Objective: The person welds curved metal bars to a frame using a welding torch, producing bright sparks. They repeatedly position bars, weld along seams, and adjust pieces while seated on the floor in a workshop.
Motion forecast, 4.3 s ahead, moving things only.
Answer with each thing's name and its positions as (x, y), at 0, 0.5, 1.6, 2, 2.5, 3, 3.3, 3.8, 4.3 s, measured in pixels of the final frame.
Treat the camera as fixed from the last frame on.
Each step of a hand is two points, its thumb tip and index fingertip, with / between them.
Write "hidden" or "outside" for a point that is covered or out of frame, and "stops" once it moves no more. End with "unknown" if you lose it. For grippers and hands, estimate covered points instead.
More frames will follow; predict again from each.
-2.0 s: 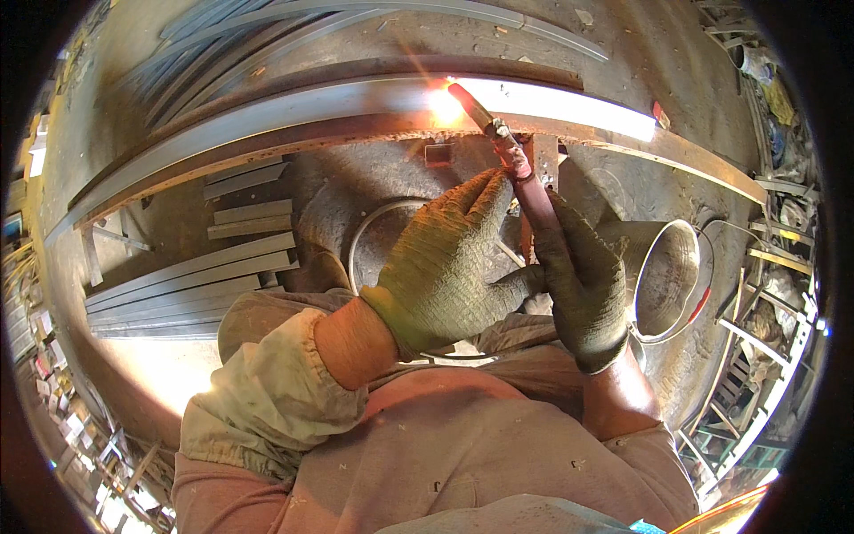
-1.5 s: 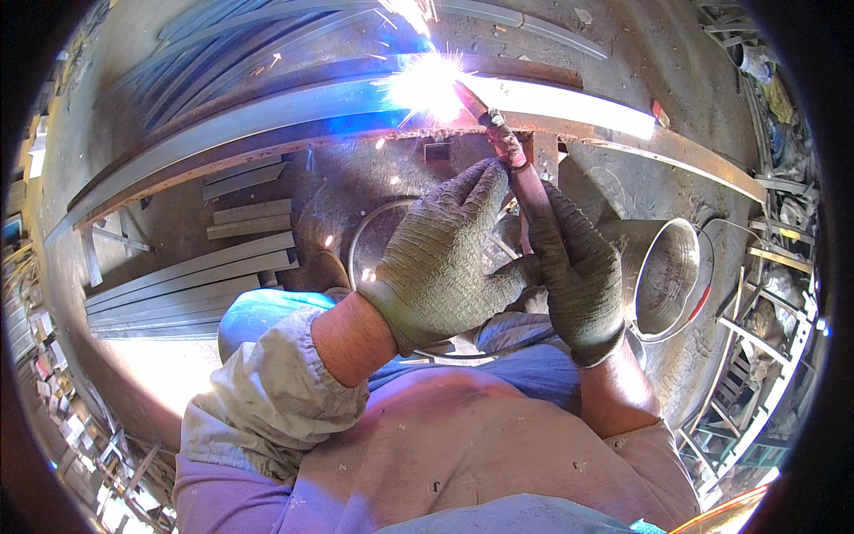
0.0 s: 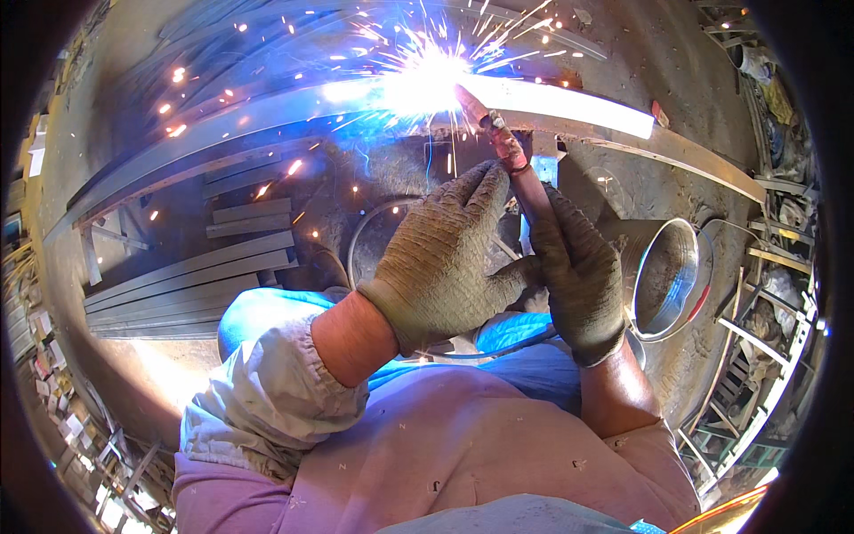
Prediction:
left hand: (527, 267)/(508, 156) (530, 273)/(509, 160) (528, 280)/(503, 179) (521, 270)/(508, 159) (520, 272)/(507, 175) (519, 272)/(507, 167) stops

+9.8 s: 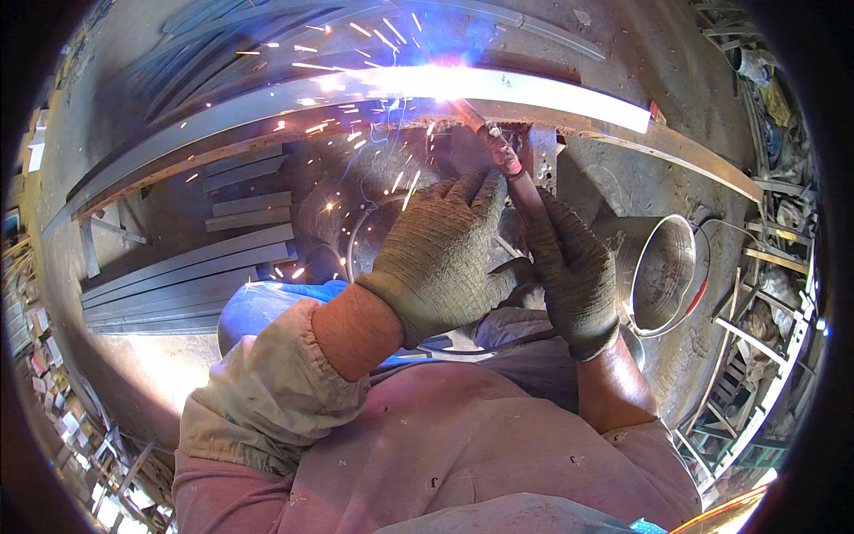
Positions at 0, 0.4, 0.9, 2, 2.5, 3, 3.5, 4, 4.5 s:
red-handled welding torch: (512, 167) (511, 169) (511, 168) (515, 151) (517, 150) (588, 128) (604, 139) (598, 138) (583, 133)
long silver square metal tube: (356, 87) (356, 87) (356, 87) (356, 87) (356, 87) (356, 87) (354, 105) (358, 87) (361, 84)
left hand: (514, 263)/(501, 162) (514, 266)/(502, 172) (510, 266)/(500, 177) (518, 257)/(505, 148) (511, 250)/(503, 149) (307, 115)/(292, 63) (263, 122)/(259, 92) (266, 109)/(263, 83) (268, 101)/(265, 70)
right hand: (531, 224)/(528, 202) (528, 227)/(531, 203) (528, 224)/(529, 199) (529, 209)/(528, 187) (530, 205)/(528, 182) (583, 187)/(580, 160) (597, 197)/(591, 167) (596, 193)/(587, 168) (583, 190)/(578, 164)

